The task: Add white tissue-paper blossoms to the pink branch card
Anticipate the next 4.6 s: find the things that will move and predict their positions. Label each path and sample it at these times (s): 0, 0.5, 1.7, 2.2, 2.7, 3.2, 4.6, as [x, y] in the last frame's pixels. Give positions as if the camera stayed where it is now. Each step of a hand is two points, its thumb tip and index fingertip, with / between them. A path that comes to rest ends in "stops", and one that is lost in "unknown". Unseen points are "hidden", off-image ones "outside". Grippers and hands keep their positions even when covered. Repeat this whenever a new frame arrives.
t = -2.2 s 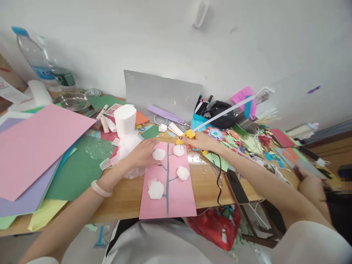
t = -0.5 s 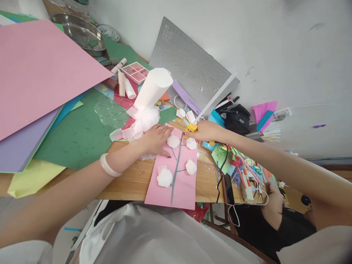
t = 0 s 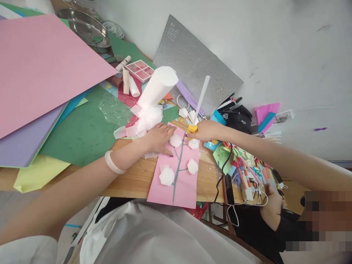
yellow hot glue gun: [193, 130] [191, 127] [196, 129] [196, 128] [196, 129] [193, 131] [194, 158]
left hand: [170, 156]/[174, 130] [171, 156]/[175, 130] [209, 118]/[196, 122] [173, 159]/[175, 131] stops
right hand: [186, 136]/[198, 139] [184, 135]/[198, 140] [190, 139]/[196, 141] [187, 134]/[201, 142] [188, 135]/[199, 138] [185, 136]/[197, 138] [193, 161]/[199, 159]

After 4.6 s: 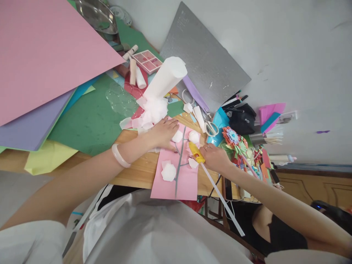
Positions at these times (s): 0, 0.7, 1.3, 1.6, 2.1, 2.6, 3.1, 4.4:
yellow hot glue gun: [196, 153] [201, 138] [196, 153] [207, 144] [206, 117] [201, 117] [199, 118] [203, 116]
right hand: [196, 156]/[202, 154] [196, 141]/[204, 147] [195, 155]/[202, 155] [200, 144]/[208, 153] [197, 117]/[210, 129] [193, 122]/[207, 126] [191, 121]/[206, 125] [197, 118]/[206, 122]

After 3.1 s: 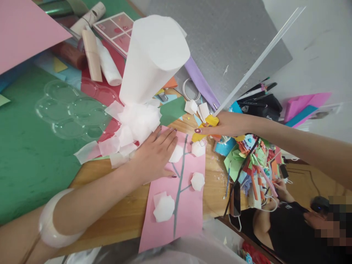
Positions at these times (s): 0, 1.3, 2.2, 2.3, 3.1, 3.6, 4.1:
yellow hot glue gun: [207, 126] [212, 122] [236, 145] [244, 149] [291, 184] [288, 168] [248, 131]
left hand: [176, 172]/[176, 138] [175, 173]/[175, 138] [172, 171]/[175, 137] [170, 171]/[175, 137] outside outside/[334, 162] [183, 161]/[183, 134]
right hand: [195, 132]/[216, 136] [203, 126]/[217, 130] [231, 138]/[222, 150] [237, 140]/[226, 151] [266, 192]/[245, 175] [253, 173]/[241, 167] [239, 134]/[240, 149]

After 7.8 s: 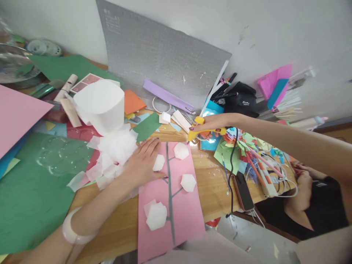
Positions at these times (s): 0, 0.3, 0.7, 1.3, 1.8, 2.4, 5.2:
yellow hot glue gun: [198, 128] [193, 131] [180, 136] [176, 137] [183, 159] [190, 172] [217, 181]
right hand: [190, 131]/[201, 138] [182, 137]/[198, 146] [165, 145]/[188, 152] [163, 148]/[185, 152] [172, 170]/[187, 165] [186, 179]/[192, 172] [234, 179]/[230, 179]

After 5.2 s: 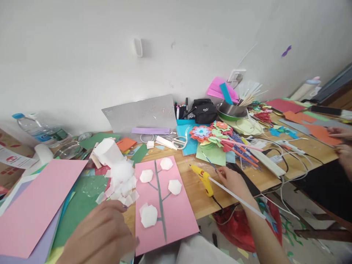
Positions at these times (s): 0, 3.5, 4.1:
left hand: [113, 237]/[122, 243] [160, 236]/[164, 211] [105, 228]/[116, 226]

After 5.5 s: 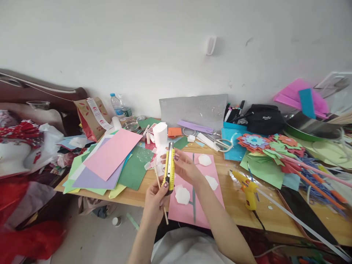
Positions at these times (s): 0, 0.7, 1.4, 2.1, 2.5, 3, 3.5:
yellow utility knife: [169, 169] [156, 168] [137, 195] [132, 206] [129, 209] [128, 211] [124, 209]
thin wooden stick: [161, 191] [147, 184] [119, 205] [119, 215] [112, 219] [110, 219] [109, 220]
left hand: [167, 182]/[167, 179] [156, 181]/[159, 185] [123, 205]/[126, 201] [126, 211]/[120, 228] [122, 215]/[114, 231] [121, 217]/[114, 230] [119, 214]/[109, 231]
right hand: [173, 160]/[168, 152] [158, 178]/[152, 182] [137, 201]/[140, 193] [130, 217]/[135, 201] [126, 220]/[133, 205] [126, 221]/[132, 206] [122, 219]/[130, 203]

